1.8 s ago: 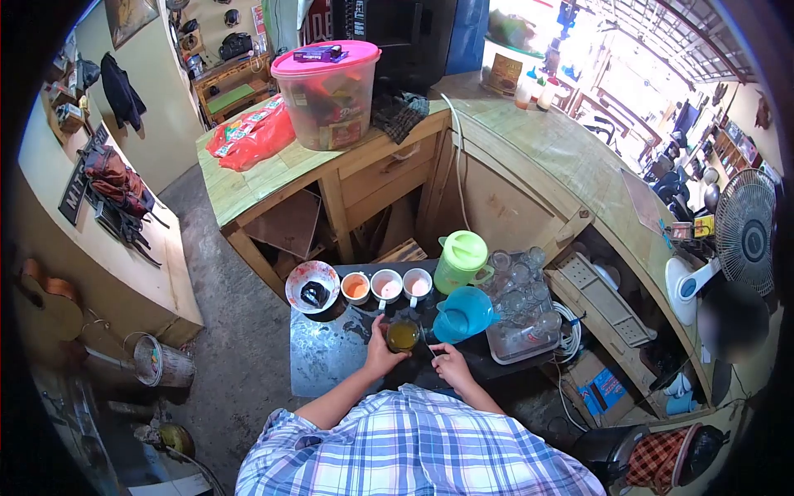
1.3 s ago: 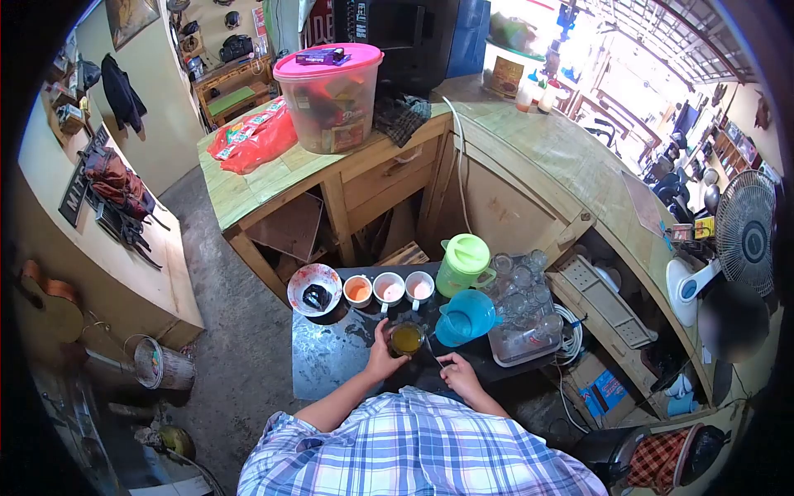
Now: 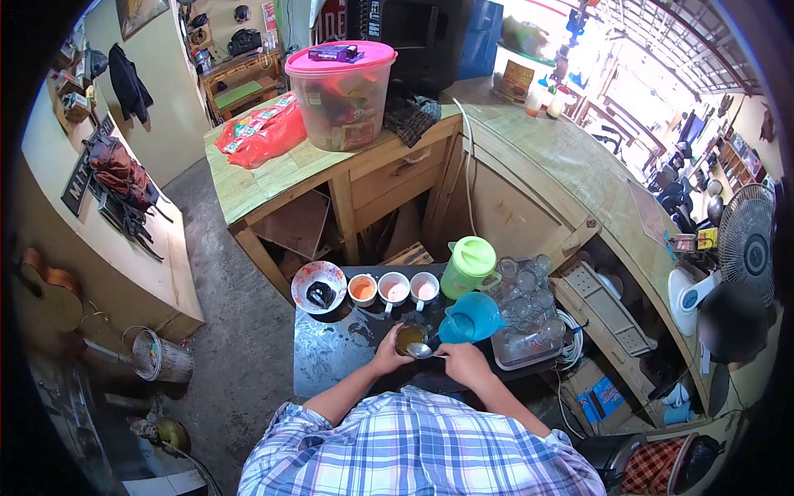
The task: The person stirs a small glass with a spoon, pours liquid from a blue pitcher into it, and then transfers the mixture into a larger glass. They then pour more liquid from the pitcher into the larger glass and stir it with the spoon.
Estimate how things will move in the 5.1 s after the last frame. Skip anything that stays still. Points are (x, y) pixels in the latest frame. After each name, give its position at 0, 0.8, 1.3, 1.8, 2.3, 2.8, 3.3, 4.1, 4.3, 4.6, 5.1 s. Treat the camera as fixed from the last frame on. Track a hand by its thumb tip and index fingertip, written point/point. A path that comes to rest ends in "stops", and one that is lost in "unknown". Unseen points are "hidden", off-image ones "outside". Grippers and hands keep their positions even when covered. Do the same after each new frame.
metal spoon: (426, 353) (407, 331) (409, 342) (408, 328) (415, 354) (421, 352) (417, 329) (410, 343) hidden hidden hidden
right hand: (448, 359)/(438, 355) (425, 343)/(419, 337) (424, 348)/(417, 344) (427, 338)/(420, 335) (438, 356)/(428, 354) (442, 365)/(435, 358) (423, 330)/(420, 319) (416, 339)/(418, 338) stops

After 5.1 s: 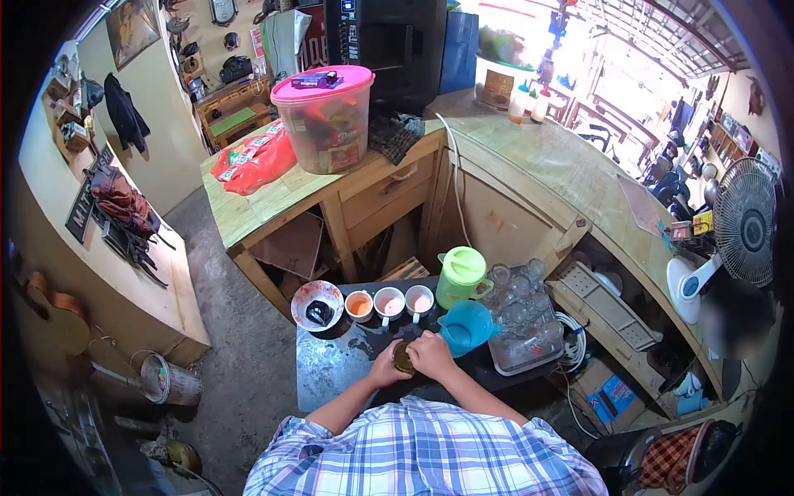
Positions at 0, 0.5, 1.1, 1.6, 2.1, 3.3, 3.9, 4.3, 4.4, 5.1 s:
glass of yellow drink: (404, 358) (404, 358) (405, 358) (404, 357) (404, 357) (408, 359) (414, 357) (387, 356) (374, 356) (327, 349)
metal spoon: hidden hidden hidden hidden hidden hidden (422, 359) (432, 353) (438, 355) (493, 352)
left hand: (413, 375)/(406, 342) (412, 374)/(406, 341) (412, 375)/(405, 341) (412, 374)/(405, 340) (412, 375)/(406, 341) (416, 378)/(407, 342) (416, 378)/(412, 342) (392, 375)/(383, 343) (382, 374)/(372, 344) (347, 379)/(326, 372)
right hand: (410, 350)/(412, 350) (407, 347)/(407, 345) (406, 350)/(407, 348) (407, 345)/(409, 344) (412, 349)/(416, 349) (412, 350)/(414, 349) (438, 362)/(435, 359) (464, 359)/(459, 354) (471, 357)/(464, 354) (522, 363)/(516, 360)

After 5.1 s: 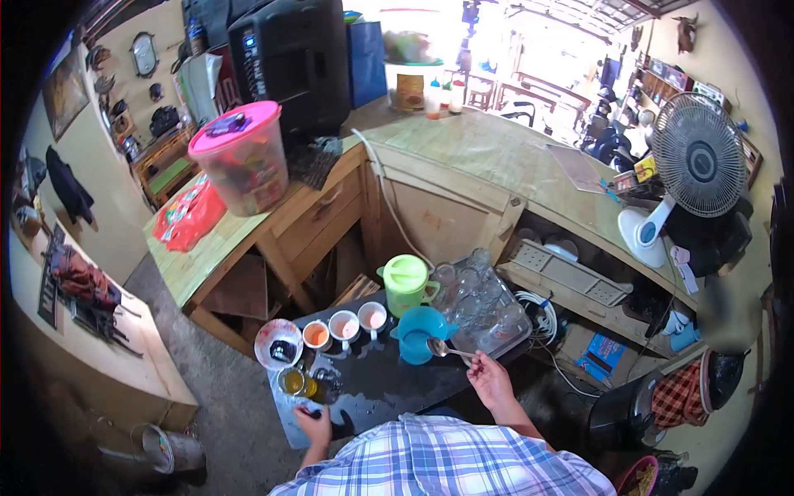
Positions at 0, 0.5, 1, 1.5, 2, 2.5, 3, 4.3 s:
metal spoon: (452, 351) (539, 320) (560, 332) (561, 324) (555, 314) (524, 307) (508, 328) (482, 340)
large clear glass mug: (466, 327) (466, 327) (468, 304) (478, 300) (417, 329) (368, 354) (379, 358) (390, 359)
left hand: (325, 407)/(304, 405) (462, 361)/(460, 351) (481, 317)/(480, 301) (491, 311)/(490, 307) (401, 322)/(408, 314) (356, 369)/(354, 361) (384, 375)/(371, 383) (290, 345)/(282, 330)
right hand: (485, 355)/(477, 352) (542, 350)/(541, 340) (558, 350)/(558, 345) (562, 341)/(560, 336) (557, 328)/(554, 324) (534, 319)/(533, 315) (511, 347)/(513, 334) (485, 357)/(480, 357)

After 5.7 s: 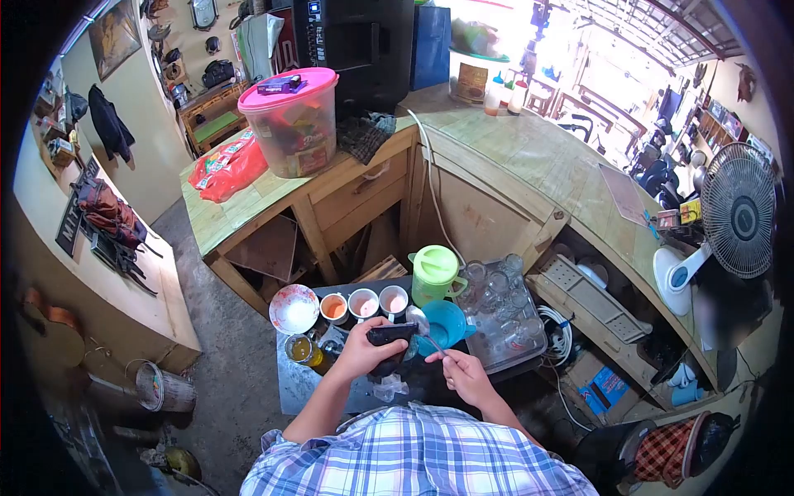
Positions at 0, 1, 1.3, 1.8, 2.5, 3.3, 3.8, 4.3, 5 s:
metal spoon: (428, 336) (432, 333) (430, 334) (422, 344) (423, 337) (434, 343) (447, 349) (462, 336) (445, 334)
large clear glass mug: (401, 347) (401, 347) (401, 347) (401, 347) (401, 347) (401, 347) (398, 348) (392, 343) (402, 325)
dark plastic pouch: (391, 337) (392, 333) (385, 328) (385, 328) (331, 304) (296, 317) stops
left hand: (404, 344)/(395, 336) (403, 339)/(395, 329) (399, 332)/(390, 323) (397, 332)/(388, 322) (344, 305)/(332, 301) (377, 367)/(363, 347) (408, 371)/(390, 340) (387, 366)/(368, 368) (396, 349)/(383, 355)
right hand: (443, 359)/(428, 360) (447, 357)/(429, 360) (446, 359)/(428, 362) (438, 364)/(425, 361) (439, 362)/(423, 362) (445, 362)/(437, 353) (463, 360)/(460, 348) (484, 349)/(481, 342) (467, 326)/(472, 318)

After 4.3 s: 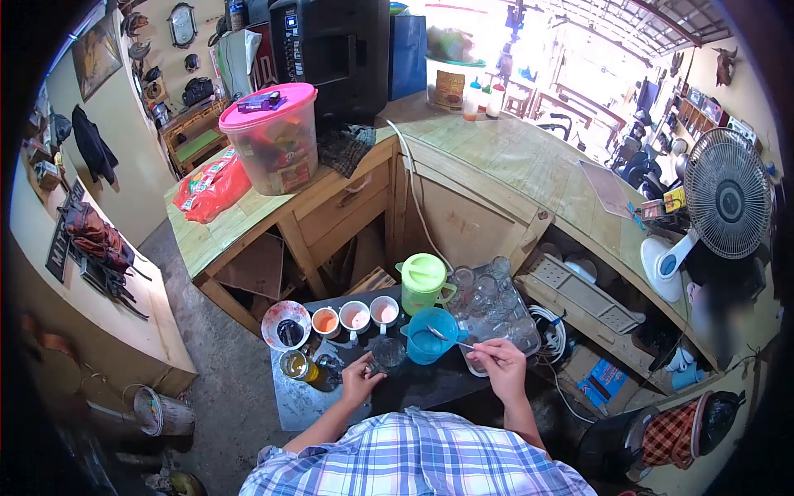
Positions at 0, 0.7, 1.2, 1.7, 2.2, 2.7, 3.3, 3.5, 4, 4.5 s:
metal spoon: (455, 342) (438, 341) (445, 337) (431, 344) (429, 342) (422, 344) (464, 353) (436, 364) (431, 368) (448, 374)
large clear glass mug: (386, 353) (393, 338) (403, 339) (402, 346) (412, 356) (422, 378) (413, 372) (420, 371) (416, 363) (422, 362)
left hand: (383, 377)/(364, 380) (391, 360)/(378, 366) (397, 362)/(387, 366) (394, 363)/(383, 368) (405, 375)/(377, 376) (411, 386)/(398, 377) (397, 377)/(367, 382) (399, 376)/(371, 381) (395, 366)/(378, 376) (399, 367)/(381, 377)
right hand: (479, 353)/(475, 346) (459, 332)/(464, 323) (460, 320)/(464, 304) (446, 337)/(442, 318) (447, 335)/(434, 331) (433, 347)/(422, 341) (467, 360)/(471, 339) (452, 367)/(451, 350) (455, 364)/(446, 370) (480, 380)/(469, 374)

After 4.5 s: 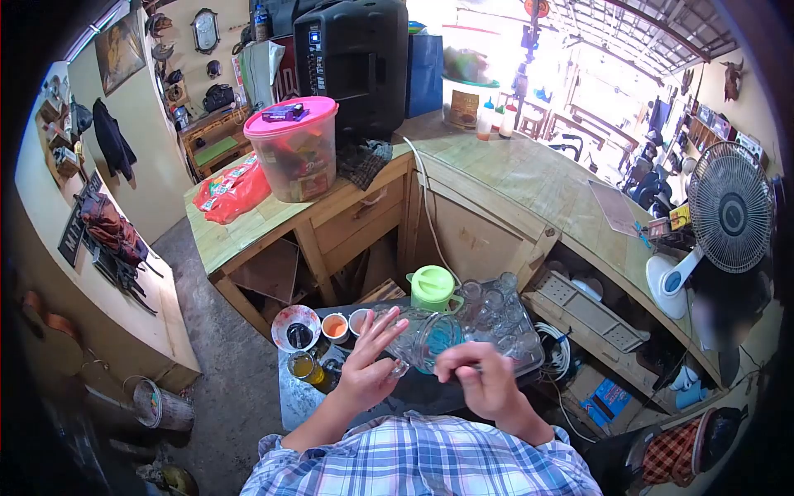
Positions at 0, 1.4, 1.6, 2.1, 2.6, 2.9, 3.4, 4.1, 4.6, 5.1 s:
metal spoon: (449, 365) (479, 348) (451, 349) (453, 359) (452, 353) (441, 339) (467, 334) (451, 341) (450, 355) (441, 363)
large clear glass mug: (424, 341) (430, 366) (422, 360) (416, 359) (403, 335) (399, 323) (407, 324) (416, 339) (424, 364) (425, 373)
left hand: (404, 363)/(386, 371) (408, 396)/(385, 385) (404, 392)/(373, 382) (403, 384)/(371, 383) (395, 363)/(386, 372) (394, 354)/(395, 362) (400, 354)/(398, 361) (406, 365)/(391, 371) (407, 387)/(373, 376) (404, 389)/(375, 380)
right hand: (478, 371)/(469, 367) (469, 363)/(475, 344) (454, 355)/(447, 325) (462, 367)/(449, 333) (494, 348)/(470, 335) (479, 334)/(455, 327) (514, 317)/(499, 314) (458, 348)/(457, 339) (453, 361)/(447, 351) (451, 361)/(447, 358)

